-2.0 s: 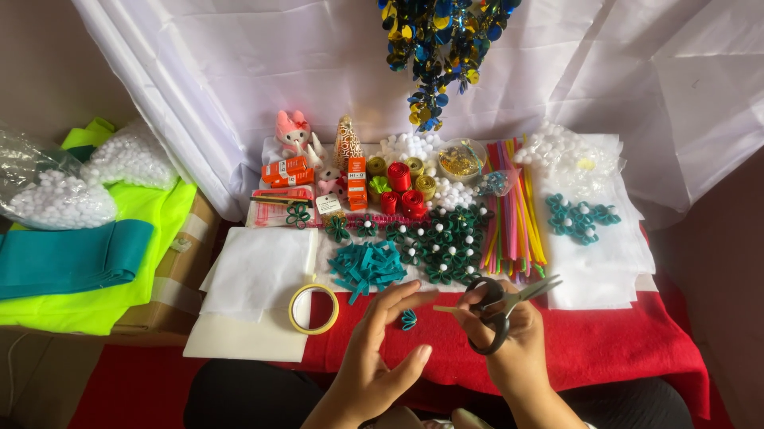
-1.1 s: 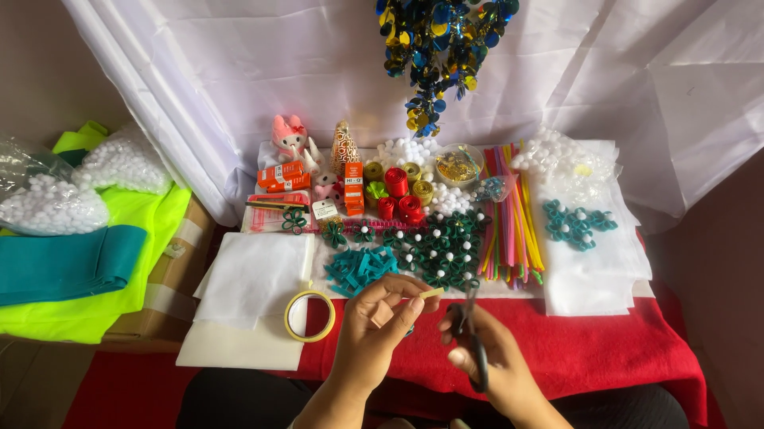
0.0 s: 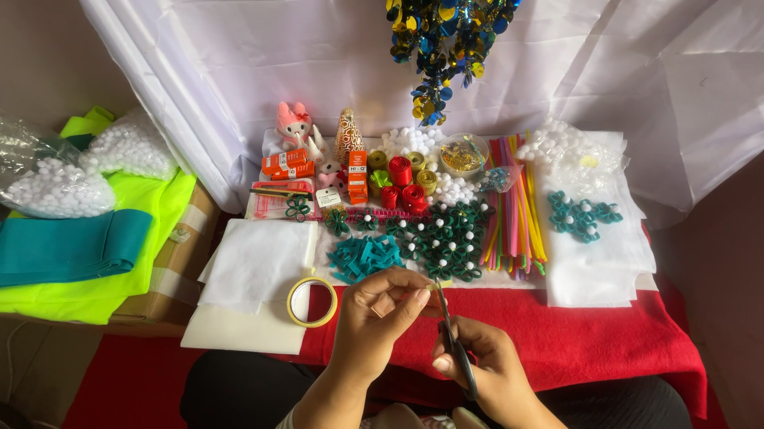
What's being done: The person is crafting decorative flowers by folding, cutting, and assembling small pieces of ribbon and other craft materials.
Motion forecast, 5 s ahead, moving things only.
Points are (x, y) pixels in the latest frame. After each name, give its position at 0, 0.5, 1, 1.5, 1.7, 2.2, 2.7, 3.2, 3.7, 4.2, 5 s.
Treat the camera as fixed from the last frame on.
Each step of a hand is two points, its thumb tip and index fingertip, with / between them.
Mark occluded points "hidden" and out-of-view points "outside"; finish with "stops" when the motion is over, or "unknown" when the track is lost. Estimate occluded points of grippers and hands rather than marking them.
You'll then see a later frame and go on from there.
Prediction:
black-handled scissors: (454, 340) (455, 340) (453, 340) (453, 338) (450, 336) (447, 317) (459, 300) (453, 294) stops
pale yellow tape strip: (430, 287) (431, 288) (430, 288) (429, 287) (428, 285) (419, 278) (391, 275) (397, 280) (422, 292) (424, 309) (425, 326)
left hand: (425, 298)/(431, 290) (428, 299)/(431, 291) (425, 299)/(431, 291) (425, 298)/(429, 290) (423, 298)/(427, 291) (412, 289)/(416, 282) (384, 286)/(387, 279) (388, 290)/(394, 286) (411, 306)/(420, 297) (413, 325)/(418, 314) (422, 339)/(423, 327)
right hand: (435, 363)/(439, 362) (437, 361)/(439, 360) (436, 362)/(439, 361) (434, 360)/(439, 361) (431, 358)/(439, 358) (425, 339)/(446, 330) (460, 319)/(472, 297) (458, 317)/(470, 294) (433, 333)/(431, 291) (440, 351)/(441, 307) (439, 370)/(428, 335)

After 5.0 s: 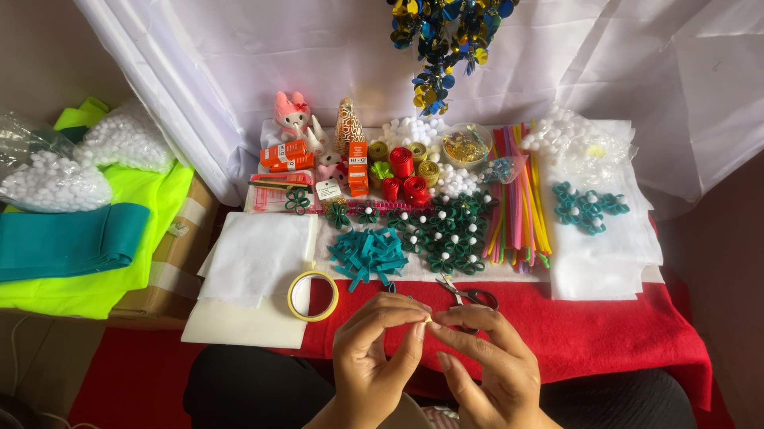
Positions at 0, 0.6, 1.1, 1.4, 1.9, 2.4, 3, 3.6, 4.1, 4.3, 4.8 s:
pale yellow tape strip: (427, 319) (426, 324) (427, 324) (428, 325) (424, 329) (424, 325) (426, 315) (444, 301) (452, 304) (453, 306) (450, 344)
left hand: (425, 333)/(425, 321) (423, 333)/(425, 320) (423, 331)/(423, 320) (425, 333)/(425, 322) (415, 334)/(424, 327) (416, 336)/(417, 331) (418, 324)/(419, 320) (414, 305)/(414, 281) (407, 316)/(415, 295) (407, 314)/(412, 303) (423, 319)/(425, 293)
right hand: (442, 364)/(430, 329) (439, 340)/(433, 331) (439, 336)/(435, 331) (441, 335)/(437, 330) (443, 339)/(439, 338) (438, 336)/(436, 333) (440, 326)/(438, 326) (455, 311)/(455, 307) (460, 314)/(460, 309) (462, 314)/(462, 312) (461, 356)/(462, 351)

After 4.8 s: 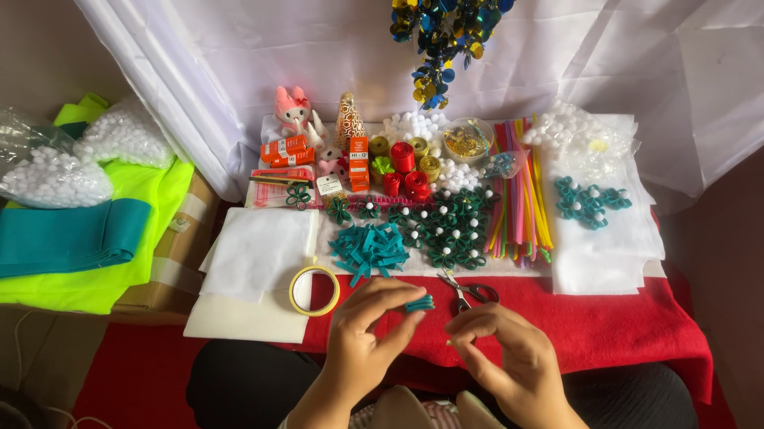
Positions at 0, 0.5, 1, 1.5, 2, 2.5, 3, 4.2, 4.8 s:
teal ribbon flower: (419, 305) (434, 362) (432, 367) (429, 366) (432, 364) (426, 359) (426, 358) (337, 305) (356, 303)
teal ribbon loop petal: (389, 284) (389, 284) (389, 284) (389, 284) (389, 284) (389, 284) (389, 284) (386, 280) (410, 302)
pale yellow tape strip: (449, 343) (457, 364) (449, 363) (446, 364) (446, 363) (442, 360) hidden hidden hidden
left hand: (422, 319)/(423, 293) (437, 367)/(443, 348) (439, 370)/(444, 348) (435, 372)/(441, 354) (437, 371)/(438, 355) (431, 373)/(434, 356) (433, 373)/(434, 358) (365, 318)/(362, 302) (381, 321)/(380, 303)
right hand: (460, 355)/(461, 350) (467, 372)/(471, 367) (459, 369)/(462, 362) (456, 369)/(461, 362) (456, 369)/(459, 362) (455, 368)/(453, 361) (453, 373)/(453, 361) (400, 288)/(388, 282) (425, 313)/(418, 302)

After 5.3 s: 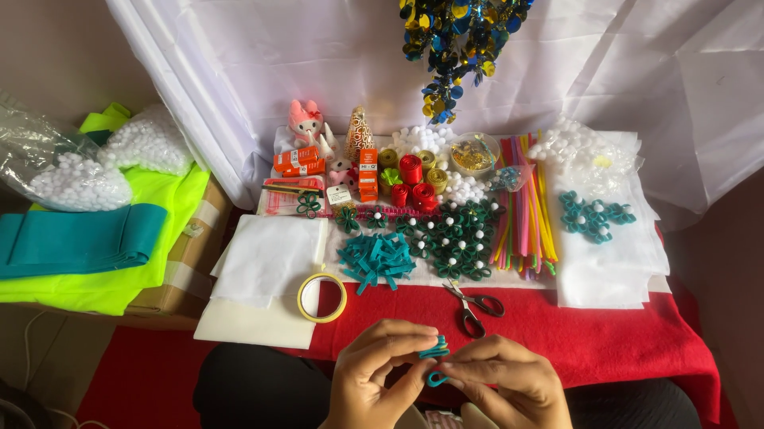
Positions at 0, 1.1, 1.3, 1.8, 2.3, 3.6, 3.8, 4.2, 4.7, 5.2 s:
teal ribbon flower: (434, 348) (446, 363) (446, 365) (446, 364) (454, 373) (450, 351) (451, 344) (444, 323) (413, 307) (414, 310)
left hand: (430, 371)/(434, 343) (438, 380)/(446, 356) (438, 380)/(446, 358) (437, 383)/(446, 358) (439, 383)/(440, 378) (431, 366)/(427, 356) (433, 365)/(424, 357) (423, 356)/(429, 336) (414, 329)/(409, 324) (413, 333)/(407, 324)
right hand: (456, 385)/(443, 374) (462, 384)/(490, 371) (462, 383)/(489, 368) (460, 375)/(474, 364) (455, 394)/(458, 372) (453, 374)/(450, 340) (457, 365)/(459, 333) (459, 336)/(456, 318) (421, 315)/(417, 306) (434, 314)/(418, 300)

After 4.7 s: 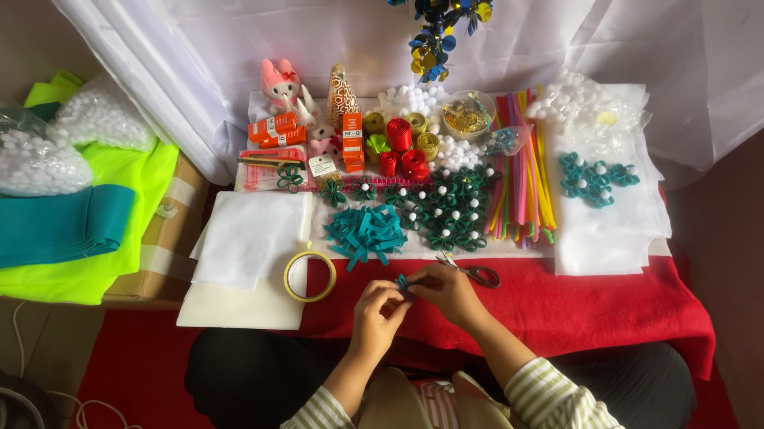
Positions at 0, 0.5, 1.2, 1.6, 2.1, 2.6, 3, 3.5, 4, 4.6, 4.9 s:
small pale yellow tape piece: (445, 255) (445, 255) hidden hidden hidden (433, 267) (426, 311) (429, 316) (427, 319) (432, 324) (433, 323)
left hand: (408, 306)/(401, 301) (407, 309)/(399, 300) (416, 304)/(402, 288) (412, 299)/(399, 278) (411, 298)/(398, 276) (404, 292)/(405, 278) (428, 321)/(420, 304) (426, 323)/(422, 310) (423, 328)/(421, 315) (426, 332)/(429, 328) (429, 330)/(430, 322)
right hand: (414, 290)/(409, 281) (427, 289)/(411, 275) (434, 275)/(431, 266) (458, 263)/(457, 252) (453, 259)/(455, 258) (462, 279)/(439, 268) (485, 335)/(432, 312) (489, 342)/(434, 316) (475, 359)/(431, 324) (445, 339)/(440, 327) (443, 334)/(442, 325)

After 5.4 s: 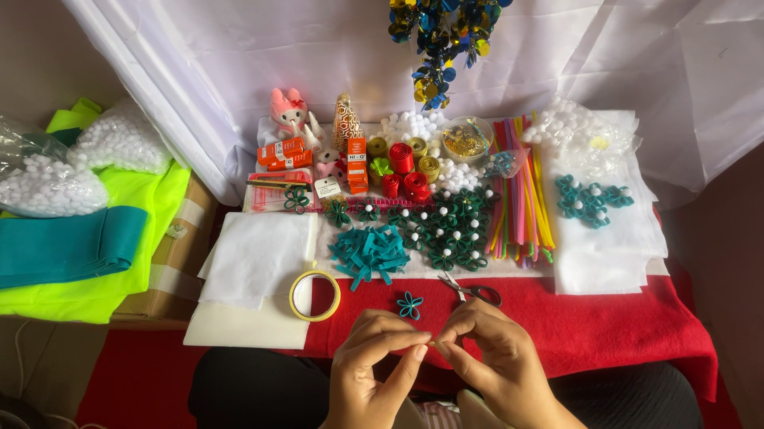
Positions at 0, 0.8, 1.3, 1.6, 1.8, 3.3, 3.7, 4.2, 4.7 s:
small pale yellow tape piece: (431, 342) (429, 357) (427, 332) (430, 331) (432, 332) (440, 344) (432, 340) (434, 310) hidden
left hand: (423, 350)/(427, 341) (423, 365)/(419, 363) (423, 339)/(424, 332) (426, 339)/(428, 331) (430, 340)/(430, 333) (423, 352)/(423, 349) (426, 349)/(426, 344) (415, 318)/(418, 305) (407, 316)/(412, 302)
right hand: (446, 354)/(442, 347) (444, 366)/(444, 361) (437, 342)/(431, 334) (439, 341)/(437, 335) (442, 343)/(441, 338) (455, 355)/(449, 348) (447, 353)/(446, 348) (440, 318)/(441, 311) (428, 313)/(426, 307)

